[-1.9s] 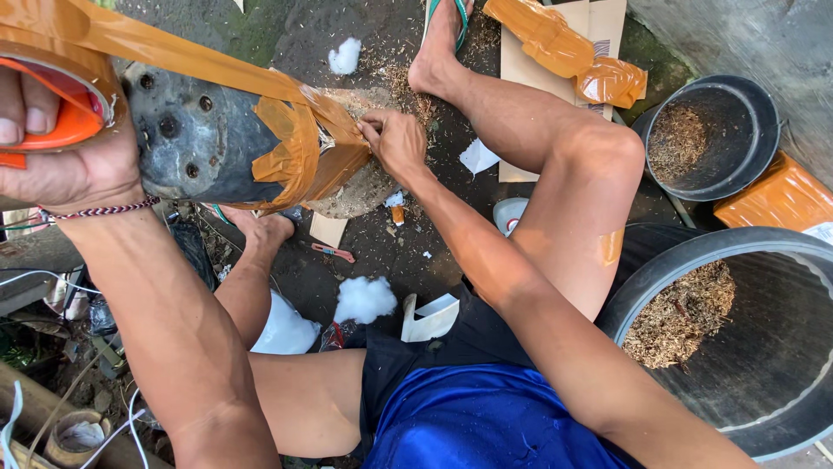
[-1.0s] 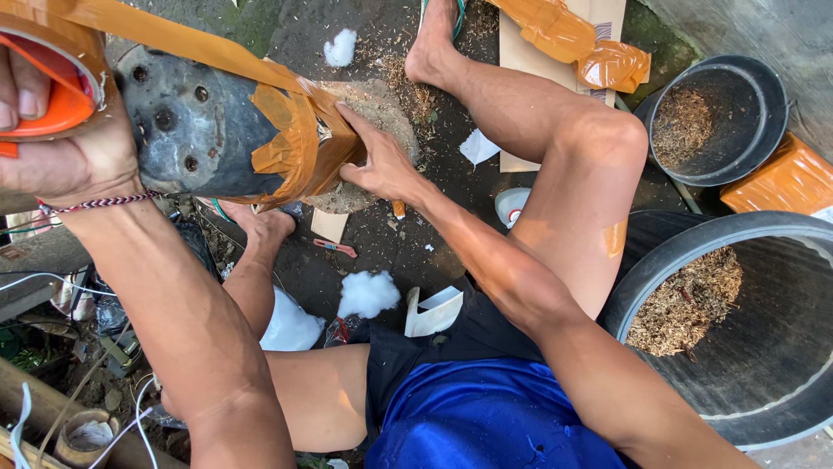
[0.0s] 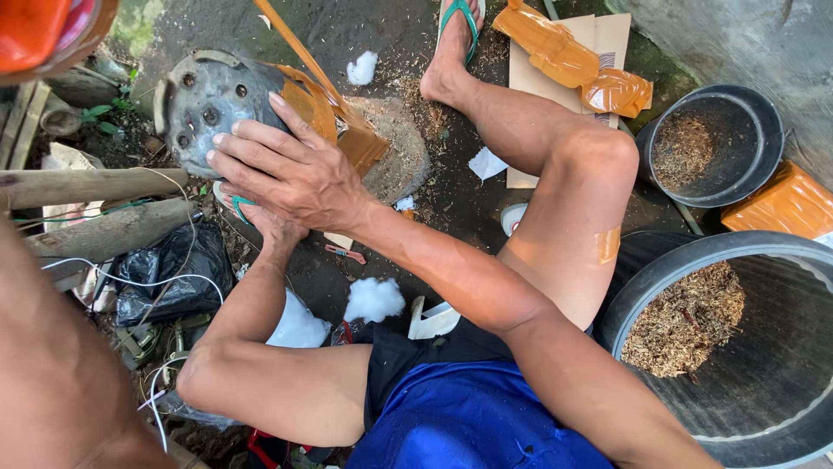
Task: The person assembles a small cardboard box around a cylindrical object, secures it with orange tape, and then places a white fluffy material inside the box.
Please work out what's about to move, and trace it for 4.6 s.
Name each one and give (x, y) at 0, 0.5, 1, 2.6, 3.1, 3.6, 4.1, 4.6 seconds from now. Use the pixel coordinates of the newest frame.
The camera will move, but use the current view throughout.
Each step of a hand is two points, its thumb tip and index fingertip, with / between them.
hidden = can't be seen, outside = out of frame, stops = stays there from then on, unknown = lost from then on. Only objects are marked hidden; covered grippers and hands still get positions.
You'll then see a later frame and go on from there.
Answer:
orange tape dispenser: (42, 31) outside (268, 168) (356, 177) (347, 206) (305, 181) (311, 199) (307, 203)
taped cardboard box with black plant pot: (280, 120) (262, 118) (286, 122) (383, 34) (449, 65) (395, 131) (389, 115) (395, 126)
left hand: (143, 125)/(140, 97) outside (251, 188)/(277, 189) (358, 172)/(343, 191) (341, 203)/(347, 224) (355, 174)/(323, 189) (338, 191)/(327, 196) (339, 197)/(330, 200)
right hand: (240, 191)/(215, 159) (248, 173)/(233, 139) (295, 130)/(294, 103) (376, 179)/(337, 143) outside (354, 73)/(361, 28) (353, 183)/(329, 138) (412, 5)/(393, 36)

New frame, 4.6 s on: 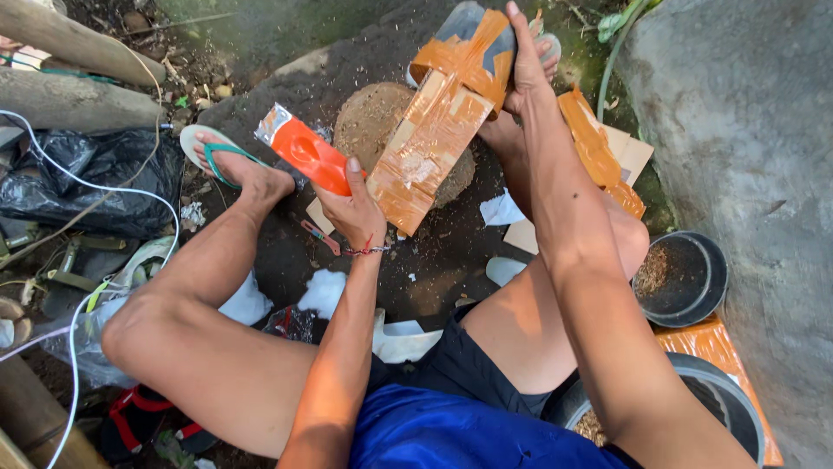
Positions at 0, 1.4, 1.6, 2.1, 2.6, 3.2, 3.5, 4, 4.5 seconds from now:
orange tape dispenser: (307, 151) (143, 149) (179, 148) (112, 127) (338, 191) (333, 158) (331, 142) (328, 119) (312, 151)
taped cardboard box with black plant pot: (442, 117) (379, 173) (381, 163) (376, 170) (426, 214) (426, 214) (382, 187) (377, 191) (381, 198)
left hand: (351, 162)/(333, 161) (219, 172)/(197, 124) (212, 164)/(192, 116) (144, 221)/(152, 169) (290, 284)/(253, 235) (365, 199)/(323, 174) (340, 188)/(308, 176) (308, 191)/(285, 185) (320, 188)/(289, 185)
right hand: (518, 8)/(472, 28) (389, 131)/(387, 69) (385, 135)/(385, 61) (382, 157)/(387, 84) (511, 134)/(472, 131) (490, 148)/(478, 156) (418, 164)/(414, 179) (411, 175)/(409, 178) (424, 183)/(406, 164)

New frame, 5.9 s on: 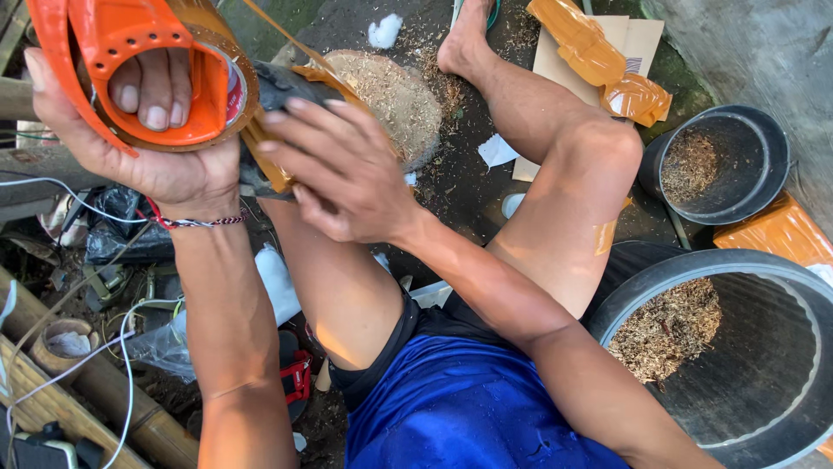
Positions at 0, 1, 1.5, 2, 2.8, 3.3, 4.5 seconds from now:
orange tape dispenser: (146, 65) (31, 148) (235, 201) (354, 146) (380, 176) (363, 167) (321, 204)
taped cardboard box with black plant pot: (293, 117) (284, 130) (184, 155) outside (30, 207) (65, 204) (42, 185)
left hand: (19, 86)/(112, 98) outside/(6, 185) (172, 244)/(199, 229) (309, 190)/(317, 195) (347, 194)/(348, 207) (329, 180)/(335, 201) (367, 146)/(365, 136)
right hand: (303, 189)/(282, 145) (277, 207)/(270, 155) (295, 186)/(291, 133) (348, 42)/outside (349, 30)/outside (360, 18)/outside (367, 39)/outside

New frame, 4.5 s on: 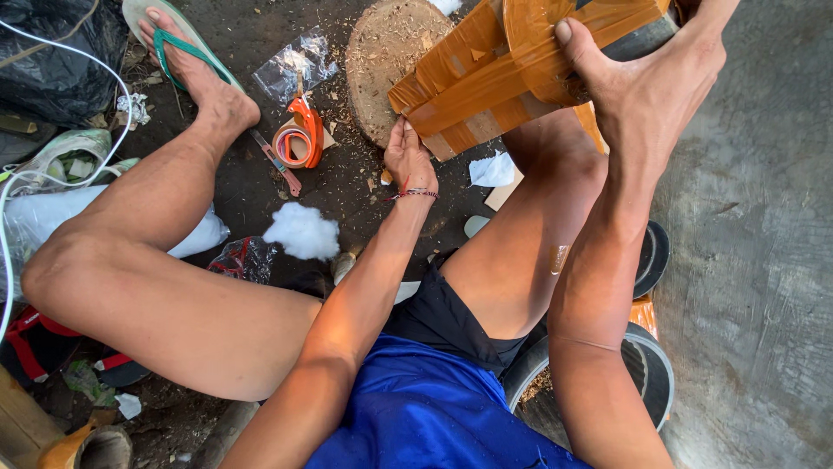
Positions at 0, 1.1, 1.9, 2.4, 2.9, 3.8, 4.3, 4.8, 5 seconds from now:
taped cardboard box with black plant pot: (521, 72) (427, 90) (424, 85) (447, 125) (431, 129) (442, 146) (429, 137) (452, 138) (430, 117)
left hand: (404, 115)/(404, 103) (333, 105)/(354, 107) (326, 115)/(348, 136) (372, 169)/(368, 158) (366, 195)/(343, 149) (456, 194)/(474, 110) (457, 174)/(474, 119) (391, 181)/(376, 88) (327, 103)/(304, 78)
right hand: (577, 50)/outside (480, 89)/(526, 37) (369, 161)/(401, 81) (545, 103)/(560, 87) (522, 126)/(537, 98) (520, 121)/(530, 106) (521, 112)/(533, 104) (527, 112)/(523, 104) (540, 121)/(517, 120)

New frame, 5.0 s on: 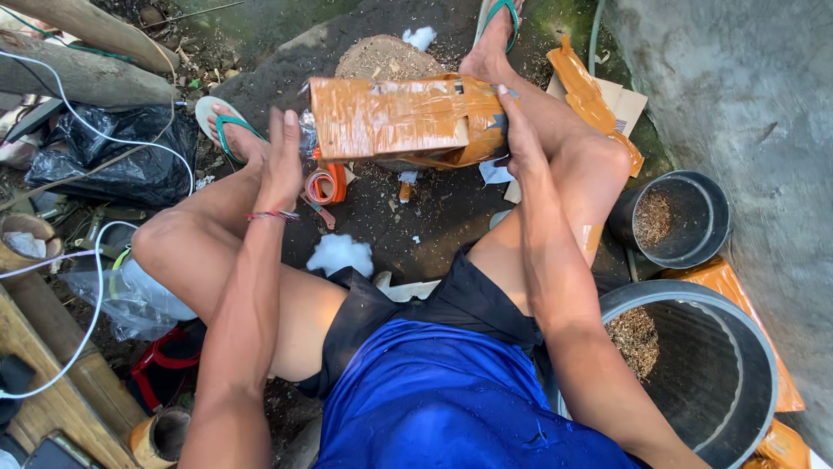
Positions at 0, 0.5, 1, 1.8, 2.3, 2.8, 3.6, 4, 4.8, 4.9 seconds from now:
taped cardboard box with black plant pot: (407, 120) (401, 110) (384, 114) (384, 115) (386, 116) (386, 117) (377, 96) (366, 105) (337, 80) (336, 88)
left hand: (306, 122)/(296, 115) (276, 116)/(319, 116) (292, 115)/(325, 116) (295, 118)/(314, 114) (298, 118)/(315, 114) (307, 122)/(307, 109) (280, 68)/(292, 64) (277, 92)/(247, 90) (313, 109)/(304, 107) (314, 107)/(304, 105)
right hand: (502, 92)/(491, 101) (507, 89)/(498, 65) (440, 106)/(454, 82) (374, 121)/(371, 113) (381, 126)/(383, 122) (384, 134)/(388, 131) (360, 101)/(367, 91) (343, 97)/(345, 93) (321, 94)/(330, 89) (321, 91)/(329, 86)

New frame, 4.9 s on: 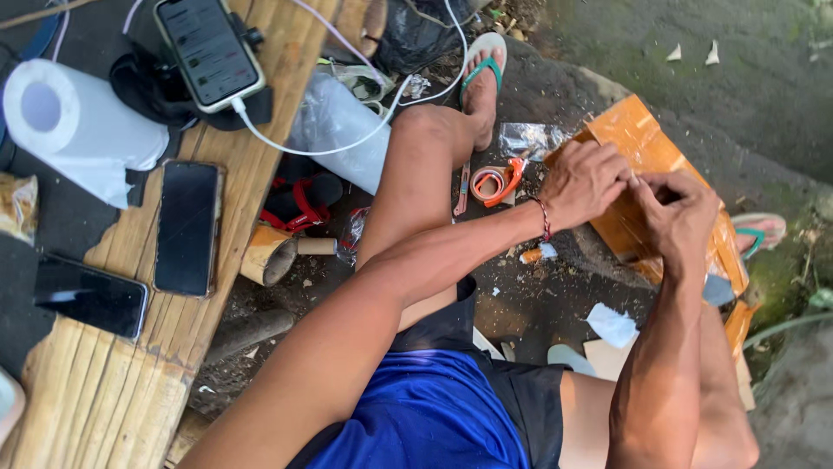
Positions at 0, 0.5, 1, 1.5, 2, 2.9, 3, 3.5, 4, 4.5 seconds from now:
taped cardboard box with black plant pot: (655, 195) (638, 193) (628, 186) (628, 190) (628, 189) (630, 193) (628, 195) (631, 193) (627, 195) (645, 199)
left hand: (623, 186)/(620, 177) (610, 180)/(609, 173) (605, 189)/(604, 178) (610, 194)/(607, 181) (605, 189)/(606, 179) (608, 190)/(607, 179) (606, 190)/(603, 179) (598, 193)/(592, 178) (586, 193)/(588, 173) (582, 217)/(578, 209)
right hand: (636, 180)/(643, 182) (628, 177)/(633, 184) (626, 179)/(626, 184) (628, 181)/(627, 186) (627, 181)/(625, 186) (630, 180)/(627, 187) (623, 180)/(621, 186) (610, 181)/(617, 185) (599, 180)/(608, 188) (613, 194)/(615, 192)

